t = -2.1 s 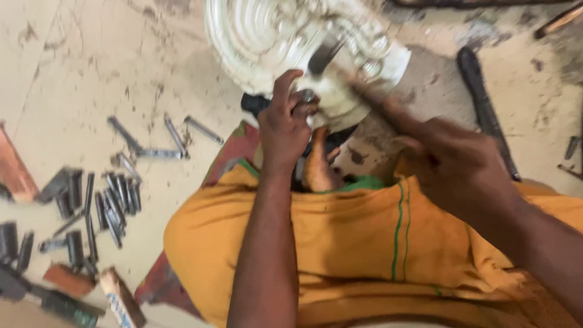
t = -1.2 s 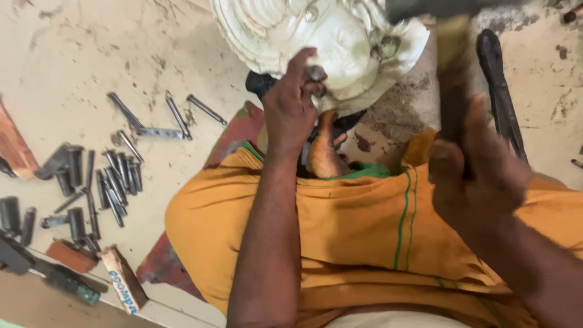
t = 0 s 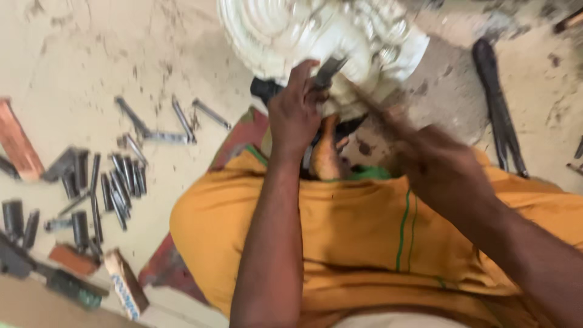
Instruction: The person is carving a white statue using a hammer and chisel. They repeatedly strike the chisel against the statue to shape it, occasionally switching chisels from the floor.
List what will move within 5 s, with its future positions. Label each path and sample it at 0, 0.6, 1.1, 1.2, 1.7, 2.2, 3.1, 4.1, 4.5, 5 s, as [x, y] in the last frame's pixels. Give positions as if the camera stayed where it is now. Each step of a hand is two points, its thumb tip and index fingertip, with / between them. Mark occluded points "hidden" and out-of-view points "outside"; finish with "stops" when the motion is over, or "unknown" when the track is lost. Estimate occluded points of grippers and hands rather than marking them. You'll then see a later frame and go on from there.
wooden-handled hammer: [373, 109] [443, 194] [428, 186] [429, 187] [425, 178] [424, 144] hidden hidden hidden hidden
thick flat-headed steel punch: [315, 89] [191, 84] [142, 247] [148, 247] [147, 244] [158, 243] stops
white deity face statue: [321, 36] [321, 36] [321, 36] [321, 36] [321, 36] [321, 36] [275, 33] [267, 33] [293, 41] [293, 41]
left hand: [311, 93]/[314, 67] [201, 82]/[164, 71] [157, 244]/[141, 237] [162, 242]/[145, 237] [155, 238]/[134, 238] [118, 210]/[103, 205] [268, 84]/[227, 57] [257, 50]/[232, 28] [128, 175]/[131, 169] [125, 234]/[98, 221]
right hand: [402, 145]/[400, 109] [448, 217]/[454, 181] [436, 196]/[430, 170] [435, 194]/[429, 169] [437, 188]/[433, 164] [428, 152]/[436, 129] unknown

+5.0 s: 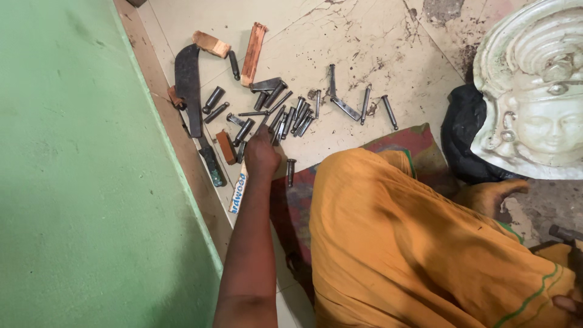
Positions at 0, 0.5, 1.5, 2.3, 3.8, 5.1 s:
wooden-handled hammer: hidden hidden [576, 320] outside outside outside
thin steel chisel: [276, 133] [275, 165] [363, 147] [552, 159] [562, 166] [542, 161]
left hand: [269, 150]/[264, 130] [288, 178]/[280, 149] [366, 146]/[365, 139] [539, 166]/[552, 157] [534, 159]/[561, 160] [500, 164]/[532, 156]

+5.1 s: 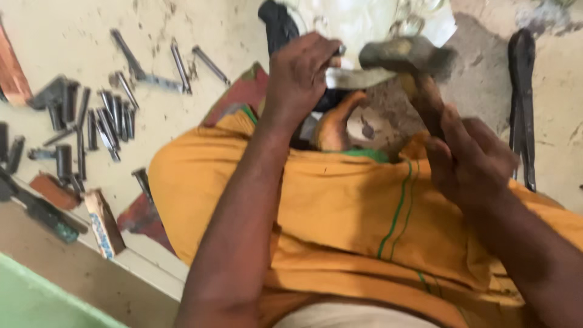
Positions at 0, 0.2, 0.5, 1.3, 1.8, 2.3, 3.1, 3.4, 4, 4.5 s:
wooden-handled hammer: [426, 100] [430, 86] [465, 85] [466, 97] [433, 99] [406, 87] [431, 94] [394, 101] [437, 81] [412, 80]
thin steel chisel: [337, 53] [328, 54] [339, 36] [363, 58] [353, 54] [347, 50] [331, 62] [331, 61] [317, 65] [325, 63]
left hand: [314, 70]/[330, 49] [324, 51]/[333, 39] [335, 46]/[340, 31] [342, 62]/[348, 62] [332, 66]/[326, 72] [327, 69]/[341, 63] [328, 61]/[337, 47] [317, 72]/[329, 55] [316, 69]/[323, 58] [322, 69]/[325, 55]
right hand: [412, 134]/[417, 105] [436, 122]/[452, 85] [446, 129]/[475, 82] [425, 135]/[433, 99] [405, 146]/[407, 114] [421, 140]/[438, 100] [434, 123]/[451, 83] [403, 146]/[409, 103] [440, 137]/[463, 87] [433, 123]/[411, 74]

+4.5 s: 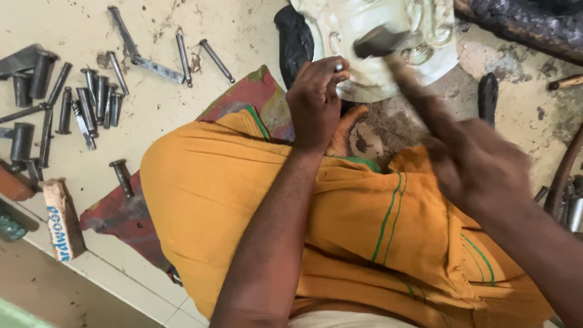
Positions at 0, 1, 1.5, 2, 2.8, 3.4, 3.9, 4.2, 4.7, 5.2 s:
wooden-handled hammer: [421, 100] [397, 73] [389, 68] [391, 64] [373, 61] [386, 53] [366, 74] [354, 63] [376, 48] [326, 61]
thin steel chisel: [339, 68] [338, 62] [336, 66] [342, 69] [350, 62] [353, 67] [356, 67] [344, 61] [350, 60] [352, 65]
left hand: [333, 73]/[342, 60] [335, 64]/[345, 57] [335, 67]/[345, 58] [346, 62]/[352, 56] [358, 68]/[362, 58] [359, 63]/[362, 53] [360, 70]/[367, 65] [356, 59]/[360, 58] [356, 68]/[340, 48] [356, 70]/[319, 50]
right hand: [433, 144]/[422, 95] [437, 126]/[411, 76] [448, 122]/[414, 78] [450, 111]/[421, 63] [435, 101]/[390, 70] [438, 96]/[396, 54] [419, 97]/[366, 74] [424, 106]/[375, 72] [448, 93]/[408, 56] [375, 100]/[330, 70]

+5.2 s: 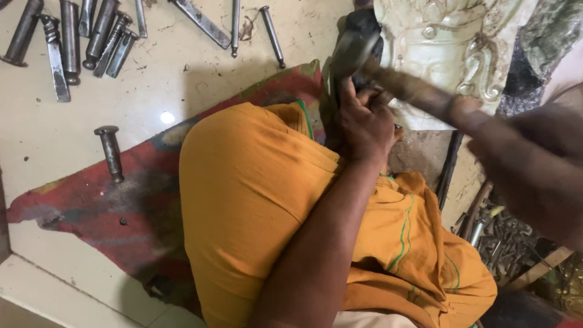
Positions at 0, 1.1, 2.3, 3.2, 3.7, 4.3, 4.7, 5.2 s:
wooden-handled hammer: [424, 95] [428, 95] [454, 125] [453, 160] [416, 167] [426, 167] [419, 193] [419, 202]
thin steel chisel: [375, 94] [382, 91] [396, 93] [378, 112] [383, 118] [387, 111] [387, 111] [379, 116]
left hand: [378, 100]/[347, 68] [381, 88]/[355, 75] [390, 105]/[391, 52] [374, 112]/[397, 98] [388, 117]/[399, 107] [384, 112]/[399, 104] [393, 125]/[399, 106] [387, 116]/[395, 106]
right hand: [460, 146]/[436, 107] [448, 147]/[419, 106] [472, 174]/[476, 133] [449, 202]/[476, 168] [430, 215]/[421, 168] [431, 211]/[426, 165] [435, 214]/[416, 175] [442, 216]/[423, 190]

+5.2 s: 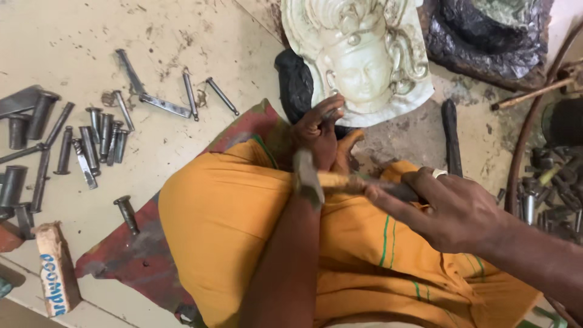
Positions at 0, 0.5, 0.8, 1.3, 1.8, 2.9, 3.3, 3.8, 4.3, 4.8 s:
wooden-handled hammer: [369, 186] [361, 176] [360, 181] [418, 149] [376, 145] [393, 127] [370, 130] [381, 118] [368, 117] [348, 112]
thin steel chisel: [328, 119] [326, 120] [326, 122] [333, 107] [332, 114] [326, 106] [323, 109] [329, 99] [332, 104] [325, 104]
left hand: [336, 116]/[336, 107] [335, 116]/[335, 108] [337, 118]/[336, 111] [333, 106]/[341, 96] [330, 113]/[345, 101] [321, 111]/[320, 80] [326, 111]/[310, 81] [334, 106]/[309, 77] [333, 106]/[310, 80] [332, 103]/[306, 74]
right hand: [400, 193]/[361, 175] [391, 189]/[349, 168] [405, 203]/[356, 177] [419, 185]/[434, 150] [387, 181]/[378, 137] [398, 175]/[397, 133] [384, 164]/[360, 125] [401, 166]/[382, 126] [397, 155]/[373, 125] [378, 144]/[343, 108]

